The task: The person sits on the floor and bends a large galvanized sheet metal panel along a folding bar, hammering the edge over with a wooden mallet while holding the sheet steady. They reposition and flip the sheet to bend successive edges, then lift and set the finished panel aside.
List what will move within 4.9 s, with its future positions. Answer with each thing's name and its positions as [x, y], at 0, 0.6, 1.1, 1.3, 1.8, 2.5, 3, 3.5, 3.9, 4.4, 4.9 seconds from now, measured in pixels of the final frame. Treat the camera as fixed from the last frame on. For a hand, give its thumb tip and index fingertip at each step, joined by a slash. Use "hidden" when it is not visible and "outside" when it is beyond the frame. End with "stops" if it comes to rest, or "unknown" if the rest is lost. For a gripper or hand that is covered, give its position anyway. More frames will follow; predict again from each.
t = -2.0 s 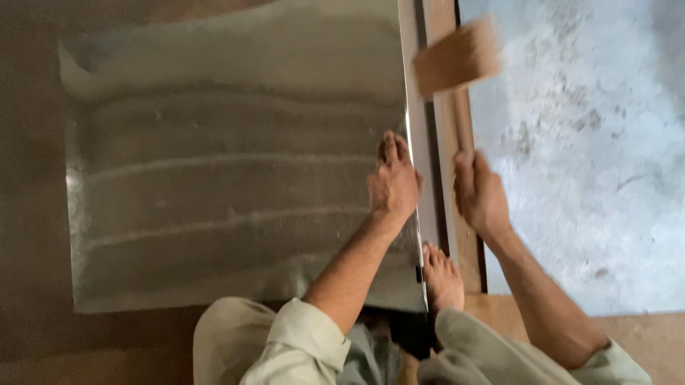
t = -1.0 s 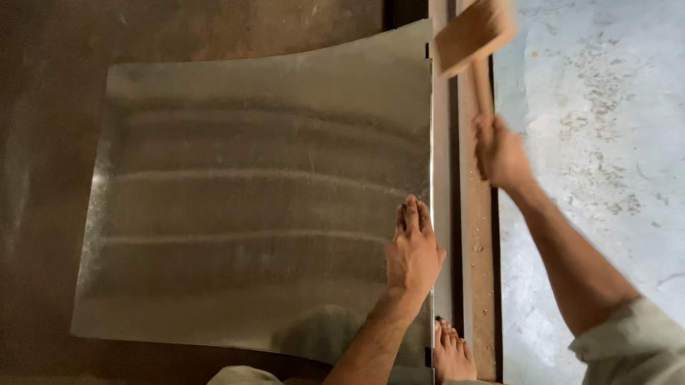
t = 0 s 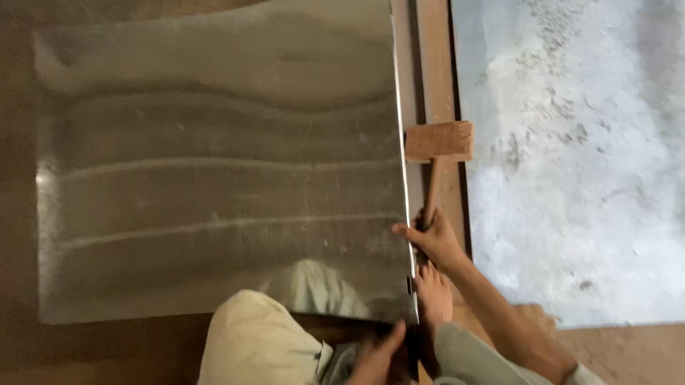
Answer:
large galvanized metal sheet: [225, 166] [258, 204] [267, 224] [268, 226] [265, 224] [248, 210] [214, 177] [225, 168] [234, 165] [258, 146] [270, 115]
wooden mallet: [439, 150] [505, 266] [498, 344] outside [561, 336] [507, 311] [475, 171] [472, 44] outside outside outside
left hand: [399, 317]/[383, 322] [419, 307]/[417, 311] [422, 301]/[419, 306] [419, 304]/[416, 308] [424, 306]/[420, 313] [428, 287]/[421, 305] [437, 209]/[423, 207] [392, 84]/[381, 63] [388, 96]/[378, 75] [383, 115]/[370, 82] [384, 123]/[370, 88]
right hand: [397, 231]/[416, 225] [451, 278]/[456, 257] [443, 314]/[448, 293] [441, 309]/[447, 290] [437, 307]/[447, 289] [427, 305]/[438, 279] [479, 229]/[478, 246] [466, 118]/[465, 139] [437, 6]/[448, 12] [434, 44]/[429, 61] [418, 58]/[418, 71]

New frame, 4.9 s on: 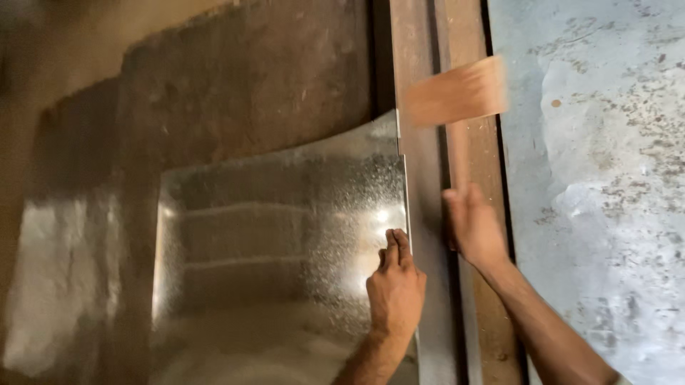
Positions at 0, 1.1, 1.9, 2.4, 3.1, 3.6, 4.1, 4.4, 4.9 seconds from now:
large galvanized metal sheet: [284, 273] [259, 308] [260, 296] [262, 299] [261, 307] [265, 295] [270, 294] [262, 291] [264, 291]
wooden mallet: [457, 102] [517, 205] outside outside [639, 369] [520, 244] [459, 166] [543, 347] [647, 303]
left hand: [415, 268]/[396, 231] [417, 309]/[403, 216] [422, 305]/[416, 217] [428, 312]/[417, 228] [425, 314]/[409, 223] [423, 327]/[408, 229] stops
right hand: [458, 193]/[462, 204] [498, 332]/[497, 343] outside outside outside [500, 339]/[492, 348] [492, 248]/[486, 260] outside [521, 353]/[501, 363]

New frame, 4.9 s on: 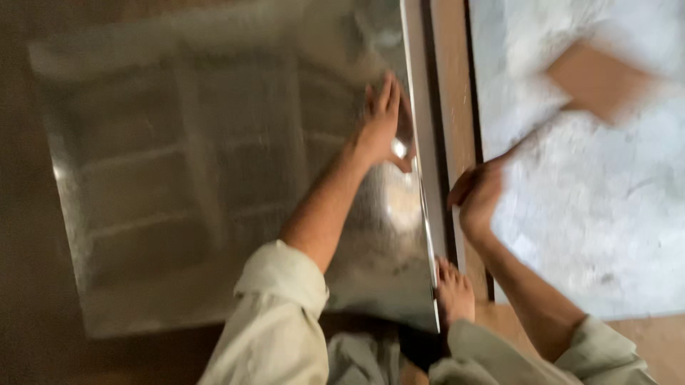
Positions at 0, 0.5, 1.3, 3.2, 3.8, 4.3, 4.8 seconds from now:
large galvanized metal sheet: [233, 166] [241, 168] [249, 172] [242, 209] [232, 207] [228, 189] [222, 180]
wooden mallet: [591, 88] [589, 10] [547, 26] [591, 210] [521, 112] outside [546, 268]
left hand: [406, 174]/[392, 82] [405, 176]/[389, 82] [404, 171]/[391, 80] [407, 195]/[401, 119] [412, 203]/[397, 111] [415, 207]/[396, 114] [352, 306]/[355, 257]
right hand: [494, 161]/[473, 180] [487, 91]/[468, 116] [477, 109]/[458, 127] [448, 269]/[454, 255] [501, 203]/[489, 222] [508, 147]/[516, 144] [458, 272]/[453, 265]

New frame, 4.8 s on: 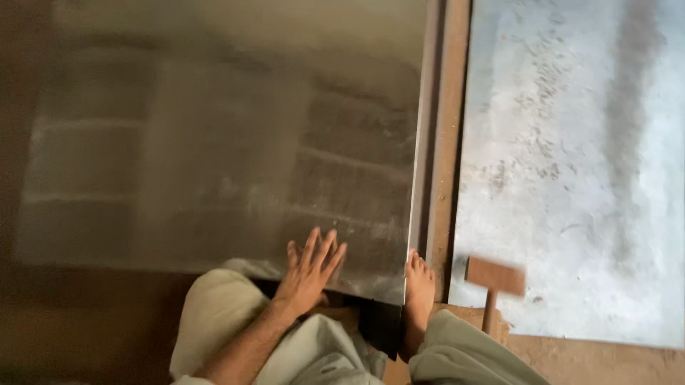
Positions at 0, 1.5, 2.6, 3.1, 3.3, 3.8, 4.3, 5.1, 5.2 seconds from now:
large galvanized metal sheet: [230, 134] outside [304, 112] [247, 93] [248, 98] [250, 151] [254, 167] [244, 156] [246, 168]
wooden mallet: [495, 282] [497, 289] [497, 289] [497, 289] [497, 289] [497, 289] [485, 293] [489, 255] [530, 294]
right hand: [422, 274]/[418, 268] outside [455, 206]/[471, 179] [408, 187]/[413, 172] [411, 205]/[416, 190] [409, 261]/[418, 253] [405, 264]/[411, 261] [405, 253]/[407, 259] [406, 255]/[408, 262]

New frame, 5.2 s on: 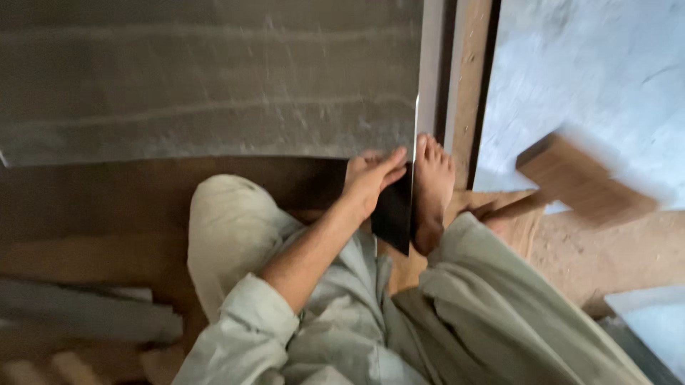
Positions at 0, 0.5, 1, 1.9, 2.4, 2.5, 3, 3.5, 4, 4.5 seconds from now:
large galvanized metal sheet: [209, 64] [207, 69] outside outside outside outside outside outside outside outside
wooden mallet: [580, 182] [577, 173] outside outside outside outside hidden outside outside outside
left hand: [396, 154]/[391, 156] [397, 153]/[396, 155] outside outside outside outside outside outside outside outside
right hand: [425, 144]/[427, 152] [427, 147]/[426, 162] [467, 71]/[468, 94] outside outside outside outside outside outside outside

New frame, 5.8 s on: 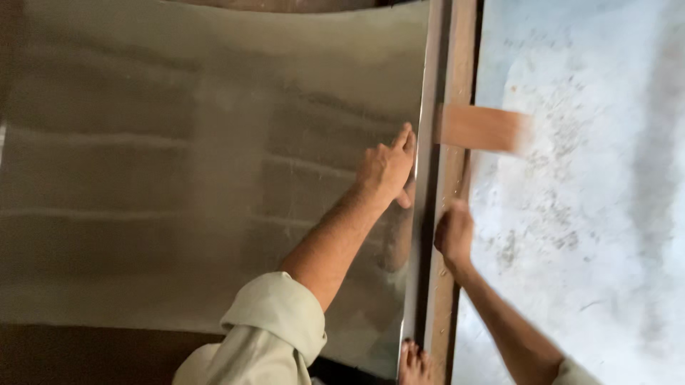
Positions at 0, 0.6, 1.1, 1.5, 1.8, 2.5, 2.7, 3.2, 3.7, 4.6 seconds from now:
large galvanized metal sheet: [209, 166] [226, 196] [222, 193] [221, 185] [208, 172] [196, 186] [194, 186] [200, 180] [201, 180] [199, 193]
wooden mallet: [479, 135] [546, 111] [554, 71] [484, 50] [506, 25] [461, 77] [458, 171] [454, 187] [466, 257] [508, 176]
left hand: [402, 189]/[409, 127] [411, 147]/[405, 122] [413, 137]/[403, 123] [412, 143]/[401, 124] [409, 138]/[397, 124] [413, 149]/[409, 123] [416, 241]/[396, 186] [401, 265]/[389, 191] [386, 259]/[388, 198] [394, 266]/[398, 186]
right hand: [483, 190]/[465, 212] [482, 168]/[462, 191] [488, 125]/[469, 149] [482, 105]/[462, 134] [483, 82]/[462, 114] [450, 143]/[443, 167] [444, 225]/[445, 234] [460, 257]/[451, 269] [462, 324]/[451, 330] [474, 234]/[457, 257]

